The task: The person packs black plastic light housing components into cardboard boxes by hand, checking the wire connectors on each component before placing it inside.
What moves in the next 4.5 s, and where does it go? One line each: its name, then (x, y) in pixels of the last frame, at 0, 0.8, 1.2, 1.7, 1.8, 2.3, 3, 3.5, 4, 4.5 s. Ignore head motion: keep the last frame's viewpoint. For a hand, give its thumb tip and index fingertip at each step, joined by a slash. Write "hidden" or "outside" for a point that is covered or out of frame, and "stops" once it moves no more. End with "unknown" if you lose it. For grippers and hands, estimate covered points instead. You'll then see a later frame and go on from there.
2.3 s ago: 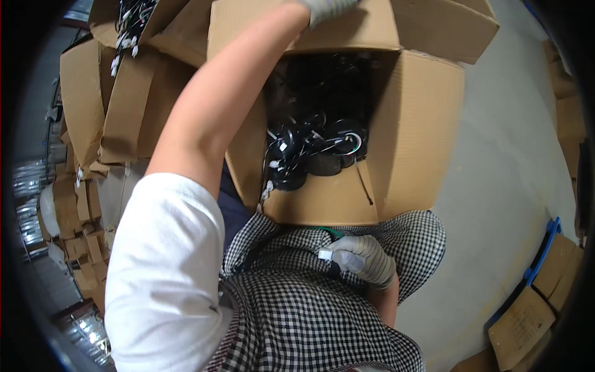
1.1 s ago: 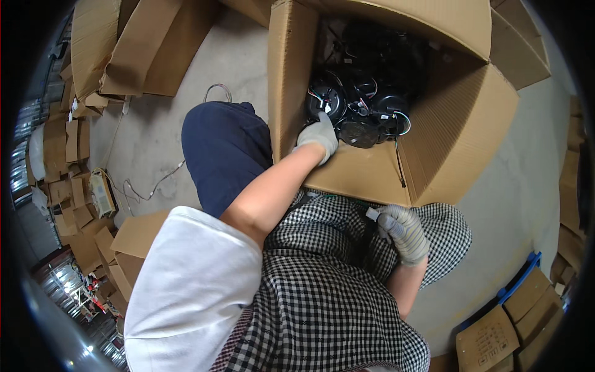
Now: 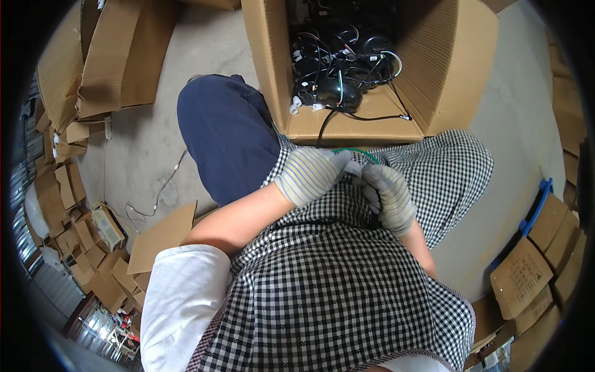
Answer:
white test plug with green cable: (357, 170) (339, 199) (337, 199) (363, 125) (378, 88) (360, 111) (341, 158) (323, 186) (380, 58) (346, 78)
round black wired housing: (337, 93) (348, 108) (334, 103) (319, 102) (307, 108) (325, 118) (337, 119) (339, 122) (339, 119) (339, 105)
round black wired housing: (377, 51) (377, 51) (377, 51) (377, 51) (377, 51) (388, 62) (375, 117) (380, 124) (379, 116) (361, 96)
left hand: (348, 168)/(342, 163) (346, 112)/(337, 107) (328, 166)/(332, 156) (265, 176)/(281, 170) (237, 173)/(256, 181) (299, 160)/(310, 164) (324, 156)/(336, 155) (321, 187)/(325, 180) (328, 178)/(337, 175) (330, 130)/(341, 139)
right hand: (370, 168)/(358, 185) (343, 204)/(353, 213) (345, 202)/(355, 211) (370, 130)/(371, 136) (382, 105)/(381, 102) (364, 121)/(360, 114) (349, 165)/(346, 165) (328, 190)/(328, 193) (380, 70)/(377, 78) (349, 87)/(349, 89)

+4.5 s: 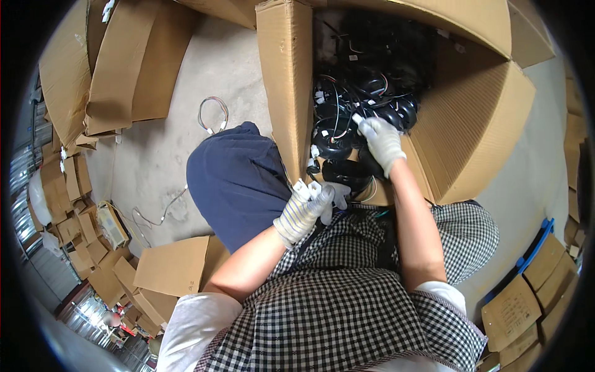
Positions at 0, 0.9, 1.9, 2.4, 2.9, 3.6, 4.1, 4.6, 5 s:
white test plug with green cable: (359, 120) (374, 120) (372, 205) (367, 226) (370, 214) (346, 104) (416, 147) (404, 90) (392, 78)
round black wired housing: (370, 163) (364, 152) (380, 169) (382, 170) hidden hidden hidden hidden hidden
round black wired housing: hidden (393, 107) (362, 153) (361, 153) (364, 159) (369, 166) (387, 182) (385, 175) (378, 161)
round black wired housing: hidden hidden hidden hidden hidden hidden (377, 128) (366, 104) (360, 106)
left hand: (336, 190)/(347, 192) (336, 189)/(346, 187) (355, 213)/(363, 196) (351, 224)/(349, 223) (354, 224)/(353, 224) (367, 231)/(364, 229) (357, 203)/(366, 205) (356, 207)/(359, 208) (352, 207)/(362, 199)
right hand: (361, 130)/(361, 132) (374, 134)/(370, 129) (378, 210)/(378, 211) (381, 227)/(382, 221) (391, 211)/(385, 207) (352, 106)/(354, 115) (423, 148)/(413, 147) (403, 90)/(398, 91) (401, 84)/(390, 87)

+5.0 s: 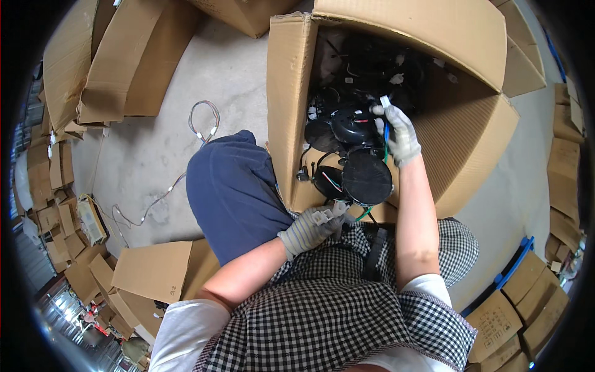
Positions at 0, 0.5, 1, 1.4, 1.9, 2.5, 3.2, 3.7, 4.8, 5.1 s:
white test plug with green cable: (386, 102) (344, 210) (382, 225) (363, 242) (368, 251) (383, 245) (445, 159) (339, 216) (345, 249) (345, 249)
round black wired housing: (366, 179) (372, 191) (369, 207) (368, 202) (368, 210) (369, 214) (381, 200) (372, 208) (362, 209) (360, 209)
round black wired housing: (353, 126) (351, 147) (346, 159) (344, 157) (347, 178) (343, 181) (334, 149) stops
round black wired housing: hidden hidden hidden hidden hidden hidden (413, 165) (387, 180) (378, 193) (377, 195)
left hand: (338, 221)/(349, 214) (318, 191)/(321, 162) (346, 226)/(357, 212) (355, 236)/(359, 232) (359, 248)/(352, 244) (367, 257)/(357, 251) (362, 236)/(363, 223) (332, 190)/(345, 191) (327, 249)/(334, 240) (323, 248)/(332, 238)
right hand: (394, 108)/(383, 110) (349, 211)/(357, 211) (387, 233)/(381, 236) (370, 249)/(374, 249) (377, 256)/(373, 254) (395, 241)/(394, 245) (438, 167)/(433, 165) (344, 222)/(345, 220) (352, 253)/(347, 257) (352, 252)/(348, 261)

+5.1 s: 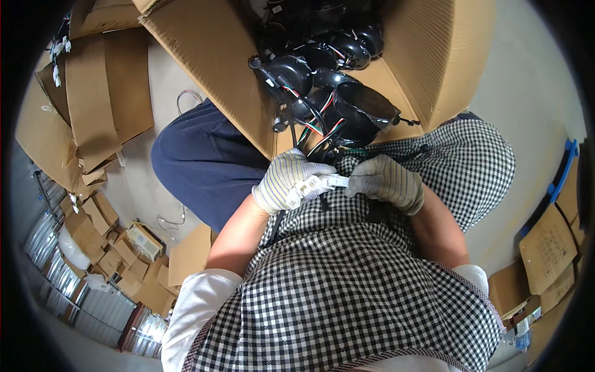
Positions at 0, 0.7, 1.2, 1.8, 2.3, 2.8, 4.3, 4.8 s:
white test plug with green cable: (342, 182) (335, 186) (330, 185) (321, 156) (328, 197) (309, 230) hidden (292, 210)
round black wired housing: (307, 109) (306, 111) (302, 109) (297, 108) (283, 134) hidden hidden hidden
round black wired housing: (351, 130) (345, 136) (346, 132) (343, 123) (344, 147) hidden hidden hidden
round black wired housing: (286, 77) (286, 79) (286, 78) (286, 77) (328, 92) hidden hidden hidden
round black wired housing: (365, 107) (358, 110) (358, 108) (352, 100) (373, 132) hidden hidden hidden
left hand: (323, 188)/(329, 173) (318, 194)/(321, 177) (322, 187)/(322, 174) (317, 165)/(318, 152) (282, 71)/(294, 54) unknown
right hand: (350, 185)/(352, 195) (346, 190)/(347, 195) (338, 187)/(341, 192) (328, 161)/(332, 165) (362, 196)/(339, 201) (321, 233)/(316, 234) (317, 182)/(315, 191) (296, 214)/(308, 212)

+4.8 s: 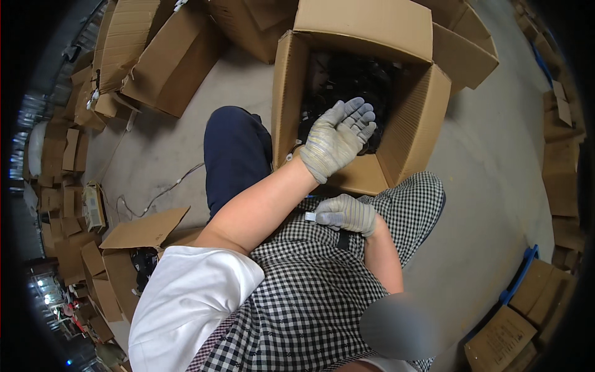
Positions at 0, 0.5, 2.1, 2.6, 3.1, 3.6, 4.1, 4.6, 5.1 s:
white test plug with green cable: (311, 217) (309, 215) (341, 160) (345, 185) (321, 211) (317, 221) (332, 197) (324, 190) (325, 188)
round black wired housing: hidden hidden (329, 144) (322, 132) (309, 154) (310, 154) (309, 156) (306, 152) (301, 148)
round black wired housing: hidden hidden (353, 151) (353, 151) (353, 151) (353, 151) (353, 151) (344, 155) (334, 155)
left hand: (341, 101)/(359, 102) (315, 97)/(336, 97) (327, 185)/(337, 175) (308, 198)/(317, 184) (312, 211)/(322, 212) (309, 222)/(312, 222) (308, 213)/(313, 214) (297, 190)/(306, 190) (299, 183)/(309, 193)
right hand: (316, 218)/(320, 225) (314, 215)/(315, 221) (347, 159)/(345, 164) (350, 189)/(340, 195) (326, 217)/(328, 216) (321, 224)/(324, 226) (336, 195)/(342, 200) (325, 196)/(328, 197) (327, 195)/(324, 201)

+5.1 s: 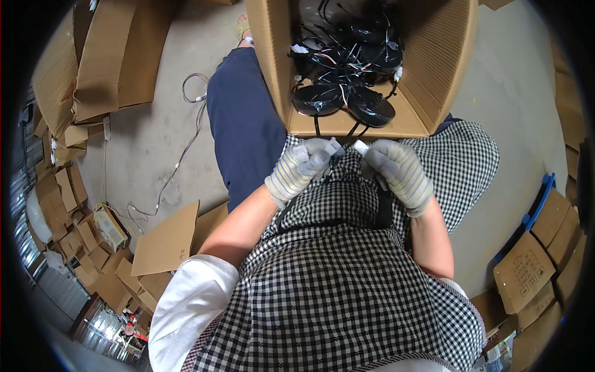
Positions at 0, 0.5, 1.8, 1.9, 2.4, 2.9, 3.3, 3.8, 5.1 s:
white test plug with green cable: (362, 148) (353, 179) (387, 135) (391, 139) (378, 185) (374, 165) (368, 170) (363, 169) (345, 68)
round black wired housing: (370, 106) (373, 105) (361, 111) (364, 110) (369, 97) (364, 96) (355, 90) (354, 87) (330, 102)
round black wired housing: hidden (357, 74) (359, 82) (371, 86) (396, 93) (386, 96) (381, 94) (381, 93) (364, 106)
left hand: (329, 151)/(339, 154) (343, 181)/(345, 176) (301, 159)/(308, 150) (305, 159)/(312, 149) (370, 184)/(389, 157) (359, 165)/(362, 155) (353, 176)/(360, 159) (352, 178)/(361, 161) (314, 178)/(323, 186)
right hand: (367, 158)/(362, 165) (362, 175)/(363, 187) (393, 139)/(395, 137) (397, 143)/(402, 143) (382, 194)/(381, 187) (383, 173)/(377, 183) (383, 170)/(378, 190) (378, 167)/(374, 187) (348, 70)/(351, 74)

